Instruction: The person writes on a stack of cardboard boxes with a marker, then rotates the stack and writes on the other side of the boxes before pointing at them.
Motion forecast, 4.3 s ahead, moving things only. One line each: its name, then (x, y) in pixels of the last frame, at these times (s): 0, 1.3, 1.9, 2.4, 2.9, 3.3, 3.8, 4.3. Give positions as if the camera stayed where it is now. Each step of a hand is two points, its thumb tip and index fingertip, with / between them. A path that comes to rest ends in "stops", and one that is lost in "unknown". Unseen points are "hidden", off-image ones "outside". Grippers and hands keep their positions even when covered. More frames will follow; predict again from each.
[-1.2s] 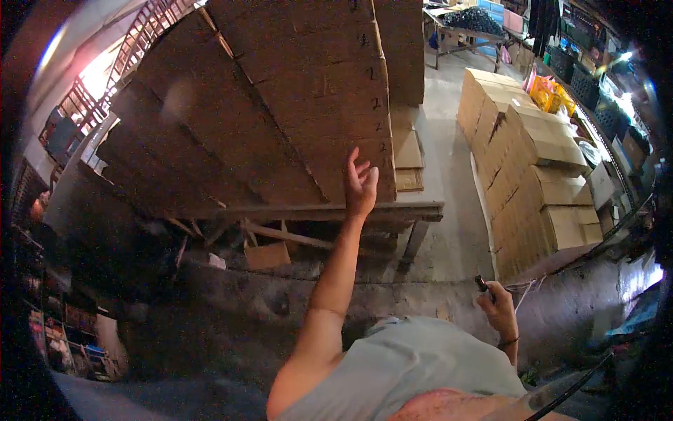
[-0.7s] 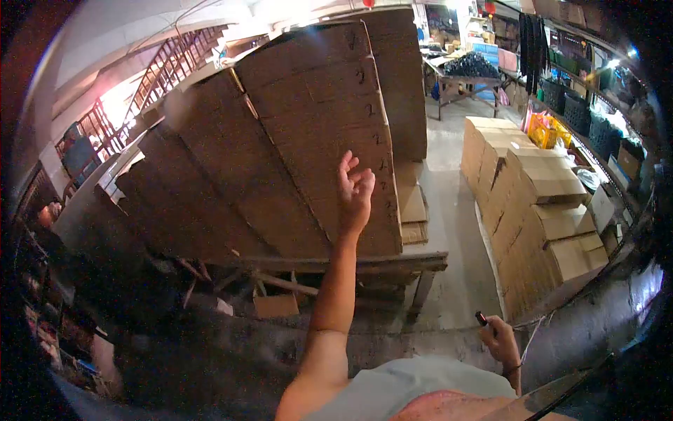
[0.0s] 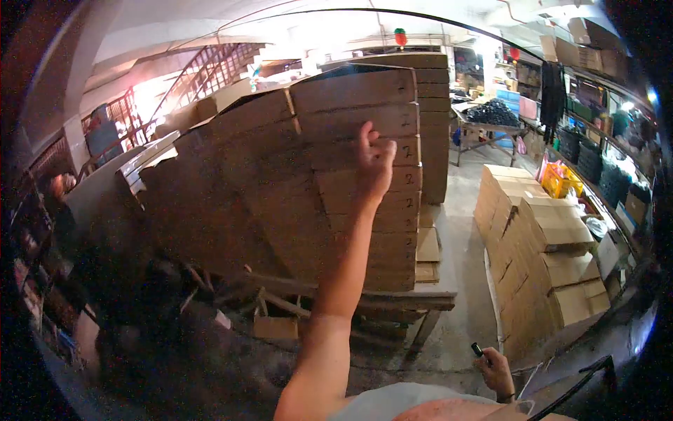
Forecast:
black marker: (478, 352) (483, 358) (477, 352) (475, 346) (464, 342) (472, 344) (510, 319) (536, 270)
left hand: (389, 143)/(369, 126) (342, 281)/(329, 275) (319, 245)/(310, 239) (310, 202)/(302, 194) (287, 152)/(280, 145) (269, 124)/(247, 119) (290, 99)/(248, 98) (586, 199)/(575, 196)
right hand: (476, 364)/(480, 357) (480, 371)/(483, 364) (477, 364)/(478, 357) (473, 356)/(476, 352) (463, 355)/(467, 347) (471, 357)/(475, 351) (510, 330)/(513, 320) (539, 276)/(539, 271)

